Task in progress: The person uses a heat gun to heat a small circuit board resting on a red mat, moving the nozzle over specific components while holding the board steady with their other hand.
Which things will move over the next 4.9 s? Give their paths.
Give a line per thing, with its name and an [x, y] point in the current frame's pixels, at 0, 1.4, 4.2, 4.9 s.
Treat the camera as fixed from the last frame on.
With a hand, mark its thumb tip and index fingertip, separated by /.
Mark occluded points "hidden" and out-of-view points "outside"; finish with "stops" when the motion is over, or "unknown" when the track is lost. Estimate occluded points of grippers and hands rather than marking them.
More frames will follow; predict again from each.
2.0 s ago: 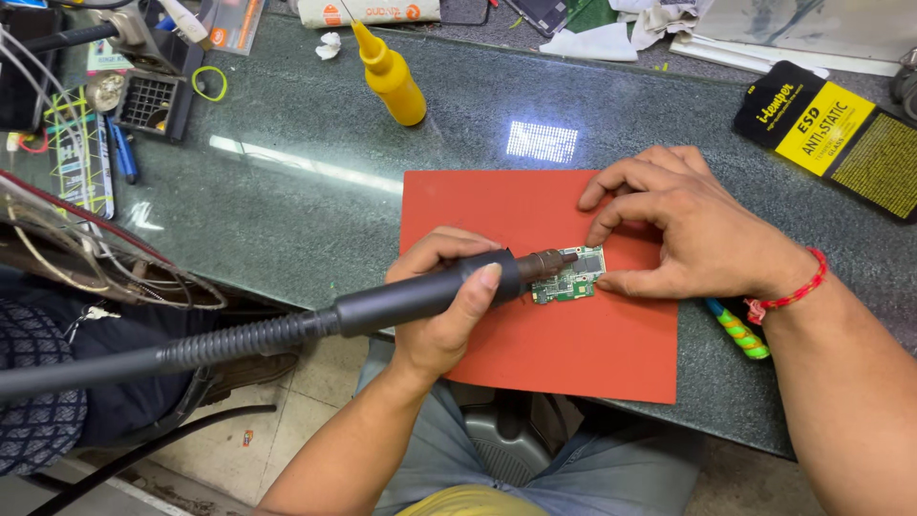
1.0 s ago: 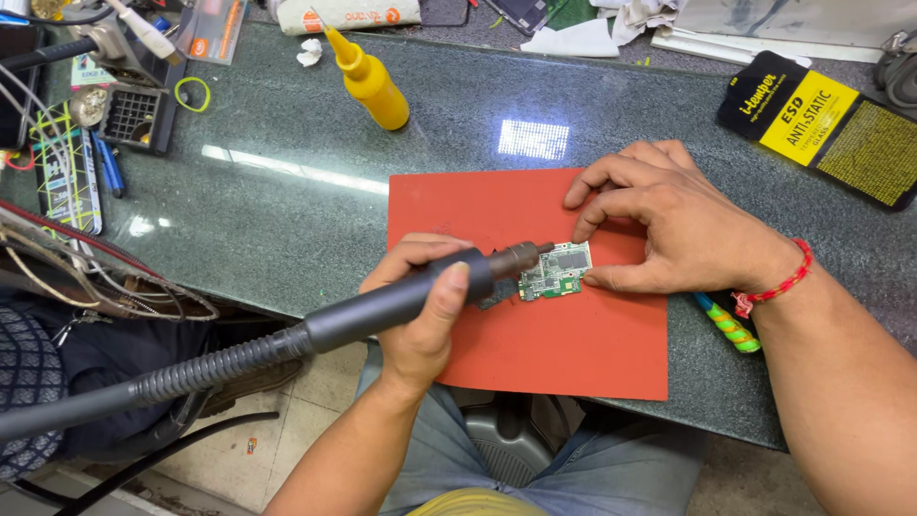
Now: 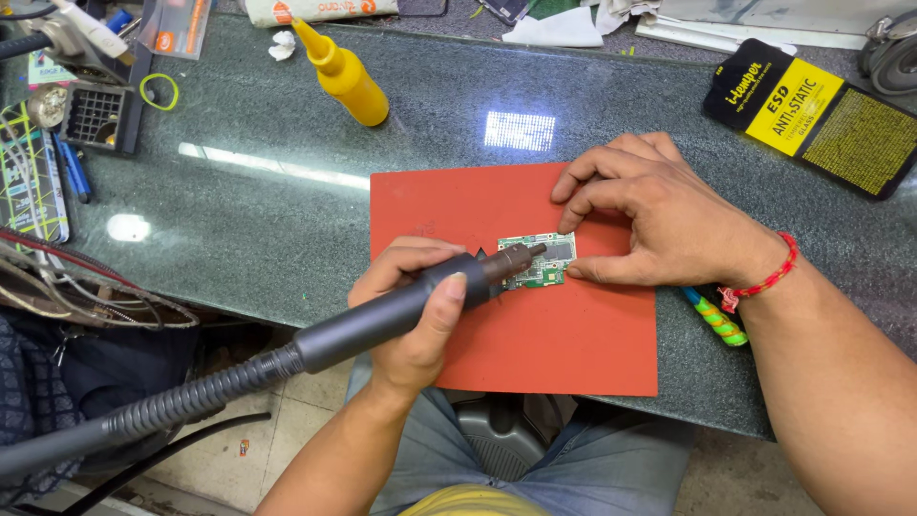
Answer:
black heat gun with ribbed hose: [401, 311] [398, 155] [427, 153] [423, 150]
left hand: [467, 284]/[454, 258] [451, 154]/[459, 178] [487, 181]/[484, 194] [493, 168]/[502, 167]
right hand: [580, 274]/[577, 238] [608, 260]/[596, 217] unknown

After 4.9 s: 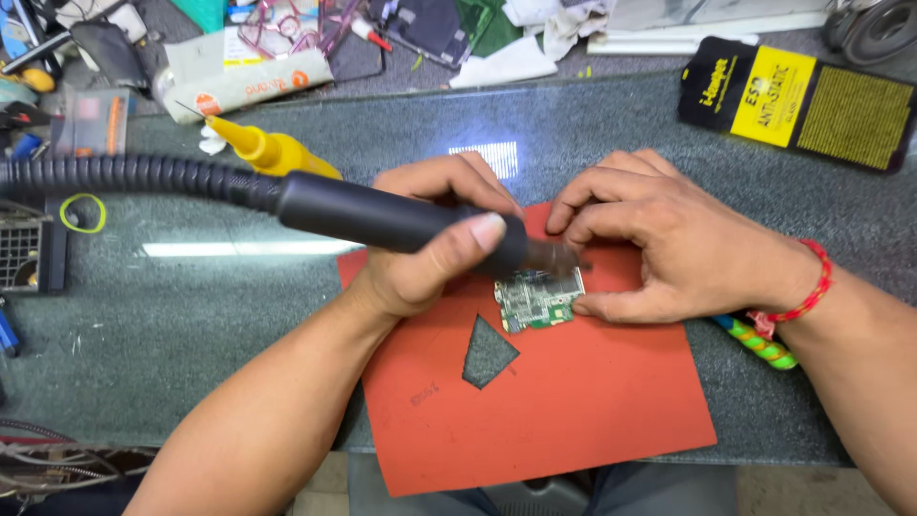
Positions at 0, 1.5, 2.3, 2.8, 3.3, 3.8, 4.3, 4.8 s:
black heat gun with ribbed hose: [413, 226] [398, 222] [410, 241] [411, 245] [417, 244] [403, 246] [414, 257] [417, 258]
left hand: [495, 237]/[500, 231] [487, 235]/[485, 231] [492, 256]/[487, 244] [492, 261]/[487, 244] [495, 265]/[489, 252] [490, 259]/[482, 252] [503, 274]/[489, 263] [501, 273]/[490, 262]

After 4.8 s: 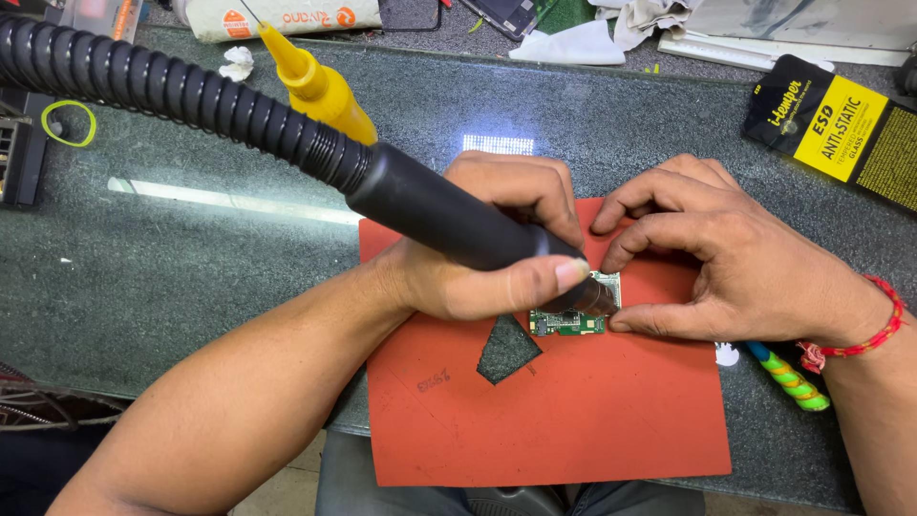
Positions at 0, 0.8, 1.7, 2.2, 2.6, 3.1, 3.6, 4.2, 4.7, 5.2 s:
black heat gun with ribbed hose: [473, 234] [469, 215] [459, 202] [461, 199] [467, 218] [458, 204] [458, 212] [461, 216] [458, 216] [452, 208]
left hand: [566, 263]/[548, 250] [567, 228]/[548, 228] [565, 230]/[546, 227] [563, 223]/[544, 221] [559, 229]/[546, 225] [551, 220]/[539, 217] [550, 223]/[538, 227] [558, 245]/[541, 241] [554, 240]/[540, 236] [551, 221]/[540, 219]
right hand: [627, 328]/[622, 276] [629, 307]/[626, 257] [630, 309]/[627, 256] [636, 302]/[632, 252] [629, 307]/[626, 258] [625, 307]/[621, 255] [634, 315]/[631, 268] [635, 319]/[631, 271] [633, 321]/[632, 273] [632, 309]/[632, 262]

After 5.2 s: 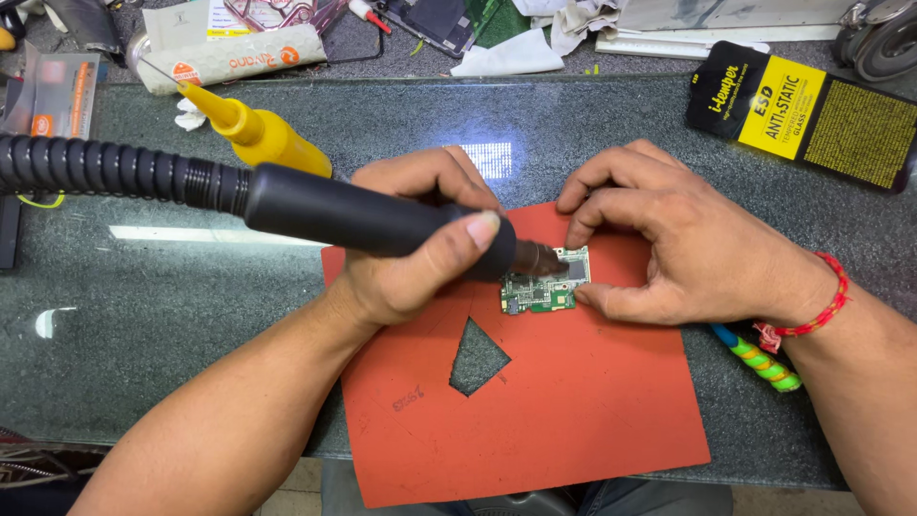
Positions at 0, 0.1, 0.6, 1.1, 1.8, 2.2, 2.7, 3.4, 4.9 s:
black heat gun with ribbed hose: [391, 225] [388, 213] [383, 214] [391, 224] [397, 245] [394, 232] [400, 219] [401, 249] [407, 223]
left hand: [485, 228]/[481, 225] [484, 222]/[480, 226] [486, 226]/[479, 232] [495, 236]/[486, 233] [490, 243]/[485, 239] [495, 247]/[489, 236] [504, 235]/[495, 234] [471, 259]/[465, 273] [503, 246]/[486, 251]
right hand: [589, 302]/[583, 255] [588, 298]/[583, 251] [589, 300]/[581, 250] [590, 301]/[581, 255] [590, 304]/[581, 255] [590, 305]/[582, 258] [597, 308]/[584, 259] [597, 272]/[594, 222] [586, 307]/[569, 251]

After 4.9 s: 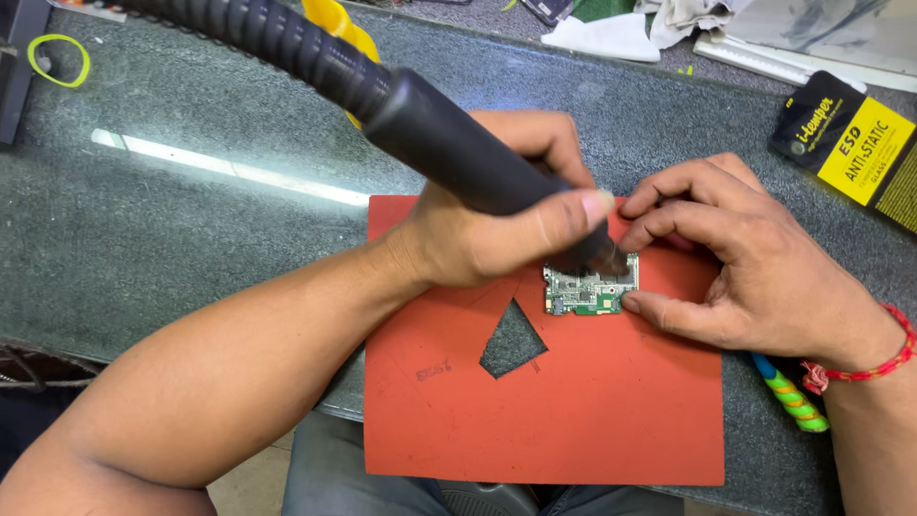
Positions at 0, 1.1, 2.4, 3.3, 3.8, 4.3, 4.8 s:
black heat gun with ribbed hose: [490, 178] [495, 199] [471, 182] [473, 199] stops
left hand: [594, 222]/[565, 226] [590, 239]/[563, 226] [581, 213]/[557, 206] [586, 228]/[557, 217] stops

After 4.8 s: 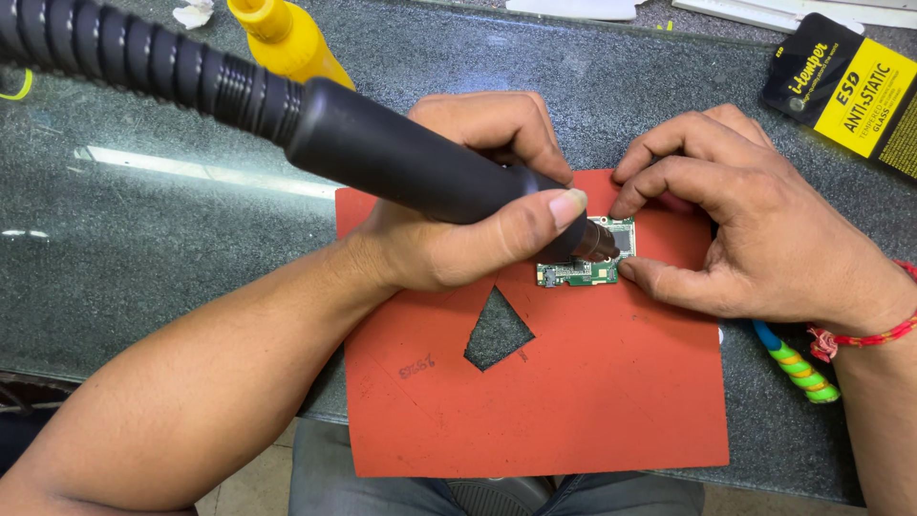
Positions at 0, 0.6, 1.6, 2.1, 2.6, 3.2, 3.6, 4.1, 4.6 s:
black heat gun with ribbed hose: [441, 179] [438, 172] [438, 172] [428, 176] [432, 193] [437, 189] [440, 193] [438, 218] [429, 176]
left hand: [568, 195]/[534, 195] [563, 199]/[538, 189] [559, 188]/[539, 184] [558, 183]/[541, 175] [558, 223]/[545, 204] [556, 222]/[549, 201] [564, 223]/[555, 198] [559, 246]/[549, 213] [556, 189]/[540, 180]
right hand: [634, 271]/[630, 216] [630, 271]/[627, 216] [634, 269]/[633, 218] [635, 268]/[630, 217] [642, 311]/[634, 261] [631, 305]/[630, 252] [631, 305]/[630, 249] [626, 306]/[628, 251] [634, 278]/[631, 224]

